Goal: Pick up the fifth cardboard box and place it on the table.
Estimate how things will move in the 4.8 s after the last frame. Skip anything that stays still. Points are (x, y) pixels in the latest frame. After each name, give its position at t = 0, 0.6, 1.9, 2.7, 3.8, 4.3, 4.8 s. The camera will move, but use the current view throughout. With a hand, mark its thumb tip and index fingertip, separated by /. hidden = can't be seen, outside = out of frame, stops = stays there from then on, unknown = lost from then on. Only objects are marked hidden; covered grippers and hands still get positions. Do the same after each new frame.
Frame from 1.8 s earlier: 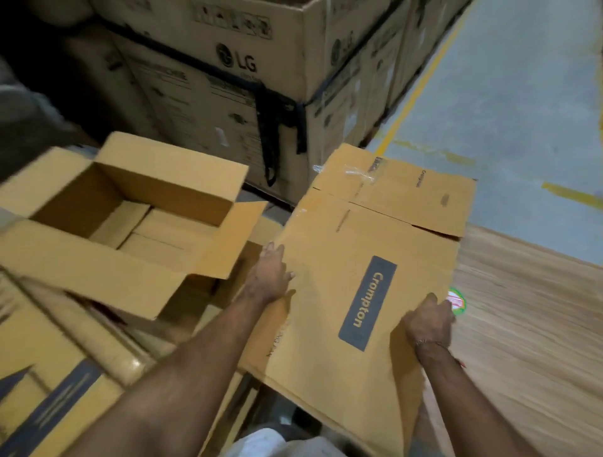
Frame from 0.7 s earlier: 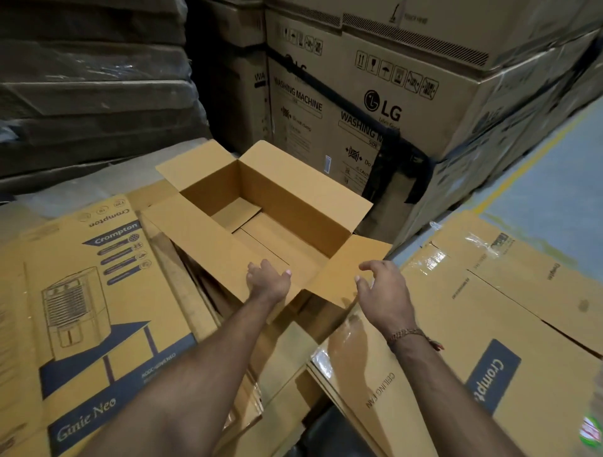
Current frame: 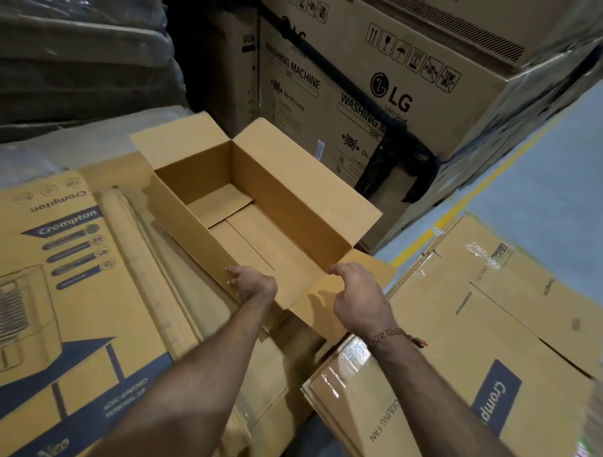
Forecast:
brown Crompton ceiling fan box: (254, 226) (250, 196) outside outside outside outside outside
left hand: (263, 287)/(225, 271) (206, 234)/(185, 198) outside (580, 327)/(575, 315) (503, 353)/(489, 315) (490, 351)/(478, 327) (476, 354)/(472, 333)
right hand: (348, 294)/(327, 268) (321, 290)/(314, 237) outside outside outside outside outside

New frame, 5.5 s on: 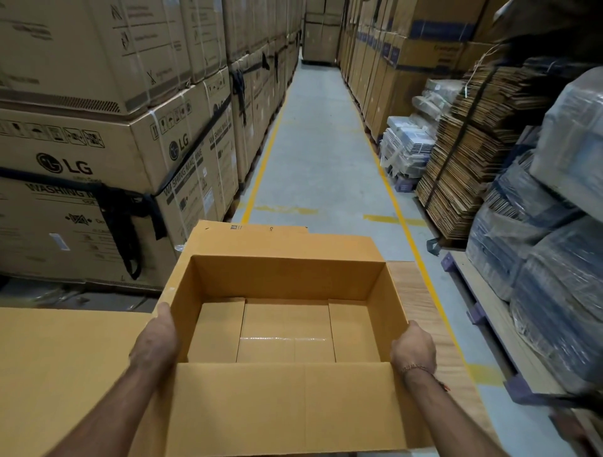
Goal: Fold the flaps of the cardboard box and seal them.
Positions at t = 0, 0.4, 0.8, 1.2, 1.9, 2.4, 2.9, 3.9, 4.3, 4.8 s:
brown Crompton ceiling fan box: (287, 330) (286, 328) (285, 329) (286, 335) (286, 318) (293, 302) (285, 289) (278, 308) (280, 306) (282, 303)
left hand: (168, 327)/(167, 320) (168, 329)/(167, 321) (173, 325)/(165, 314) (179, 311)/(133, 361) (92, 252)/(120, 281) (179, 284)/(167, 313) (152, 226)/(128, 226) (214, 291)/(194, 275) (212, 291)/(198, 282) (215, 289)/(201, 277)
right hand: (401, 345)/(403, 336) (403, 344)/(401, 336) (423, 342)/(427, 348) (419, 348)/(434, 364) (422, 314)/(417, 290) (389, 316)/(412, 320) (402, 264)/(444, 248) (353, 310)/(369, 295) (322, 295)/(335, 294) (325, 285)/(330, 289)

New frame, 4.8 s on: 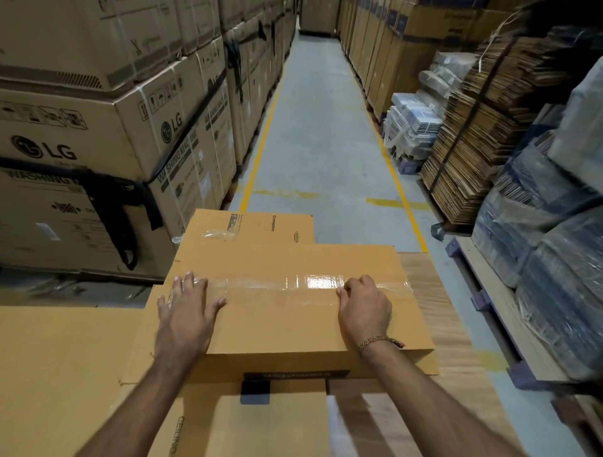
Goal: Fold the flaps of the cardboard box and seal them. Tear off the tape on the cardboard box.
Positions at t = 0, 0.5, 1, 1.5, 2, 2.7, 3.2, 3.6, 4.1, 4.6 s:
long strip of clear tape: (377, 287) (378, 285) (378, 282) (408, 280) (417, 278) (434, 278) (441, 283) hidden hidden hidden
left hand: (220, 295)/(203, 280) (220, 296)/(204, 281) (220, 296)/(204, 282) (219, 296)/(203, 281) (219, 297)/(203, 282) (218, 297)/(204, 282) (217, 297)/(203, 281) (217, 297)/(204, 281) (229, 298)/(213, 286) (224, 285)/(220, 283)
right hand: (342, 288)/(347, 293) (355, 292)/(349, 285) (386, 275)/(387, 277) (443, 271)/(444, 273) (459, 277)/(463, 270) (479, 272)/(489, 270) (481, 290)/(477, 294) (494, 285)/(490, 287) (266, 309)/(266, 301) (261, 306)/(270, 297)

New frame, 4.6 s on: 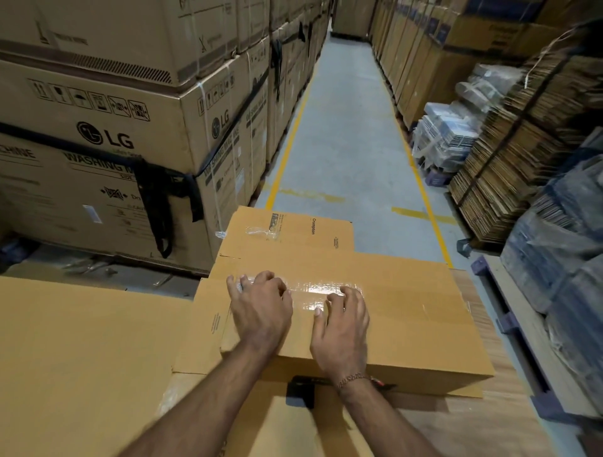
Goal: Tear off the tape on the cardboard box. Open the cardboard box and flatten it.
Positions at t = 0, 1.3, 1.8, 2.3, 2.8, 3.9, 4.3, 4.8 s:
brown Crompton ceiling fan box: (349, 320) (347, 317) (349, 318) (351, 321) (350, 321) (349, 324) (351, 332) (353, 350)
short strip of clear tape: hidden (276, 289) (255, 282) (227, 266) (208, 270) (226, 285) stops
left hand: (288, 287)/(282, 285) (284, 279)/(284, 275) (249, 266)/(257, 271) (215, 249)/(223, 252) (189, 252)/(197, 251) (192, 267)/(193, 257) (286, 354)/(286, 276) (280, 353)/(274, 318)
right hand: (324, 312)/(331, 304) (318, 310)/(330, 301) (316, 309)/(330, 299) (317, 310)/(331, 300) (316, 310)/(330, 301) (309, 309)/(328, 289) (298, 319)/(336, 295) (325, 347)/(353, 325)

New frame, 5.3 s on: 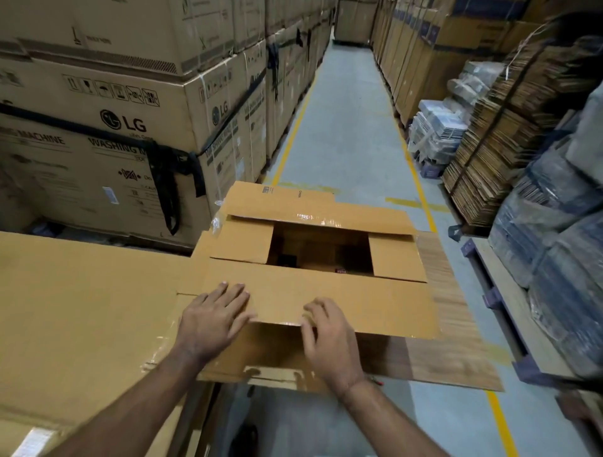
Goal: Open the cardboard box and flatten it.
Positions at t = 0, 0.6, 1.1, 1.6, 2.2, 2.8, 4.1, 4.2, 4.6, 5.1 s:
brown Crompton ceiling fan box: (318, 264) (320, 258) (317, 248) (318, 243) (315, 243) (321, 240) (323, 247) (327, 248) (332, 250) (322, 251)
left hand: (253, 310)/(245, 291) (261, 280)/(271, 255) (263, 270)/(265, 265) (261, 270)/(265, 264) (264, 266)/(265, 265) (265, 269)/(266, 266) (266, 270)/(271, 256) (268, 272)/(272, 254) (258, 249)/(241, 223) (227, 242)/(195, 231)
right hand: (304, 318)/(304, 309) (344, 288)/(342, 275) (336, 280)/(340, 276) (326, 229)/(336, 206) (344, 203)/(337, 205) (335, 226)/(337, 192) (423, 269)/(421, 268) (426, 267)/(424, 269) (422, 273)/(420, 273) (420, 273)/(419, 270)

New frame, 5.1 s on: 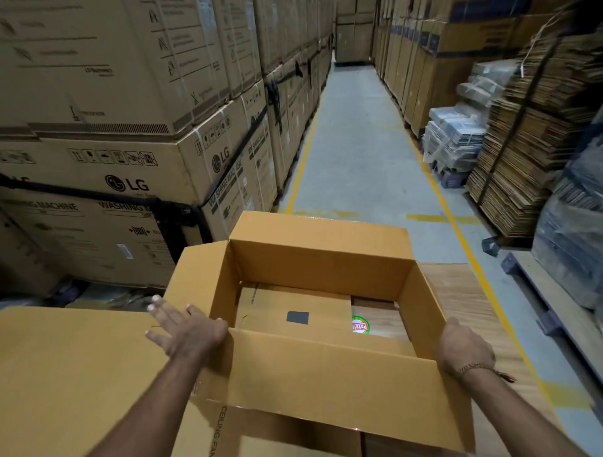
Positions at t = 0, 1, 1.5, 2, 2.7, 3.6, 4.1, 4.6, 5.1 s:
brown Crompton ceiling fan box: (330, 320) (330, 314) (325, 311) (313, 313) (325, 286) (300, 307) (304, 313) (283, 317) (290, 300)
left hand: (220, 320)/(185, 309) (220, 322)/(212, 316) (245, 291)/(224, 275) (262, 236)/(244, 232) (286, 263)/(286, 255) (280, 317)/(312, 291) (298, 321)/(323, 297) (231, 260)/(215, 287) (269, 267)/(274, 258)
right hand: (454, 339)/(453, 333) (444, 328)/(455, 328) (445, 338)/(473, 373) (452, 349)/(454, 359) (405, 276)/(405, 277) (456, 301)/(443, 333) (393, 279)/(393, 275) (405, 251)/(411, 254) (370, 192)/(383, 197)

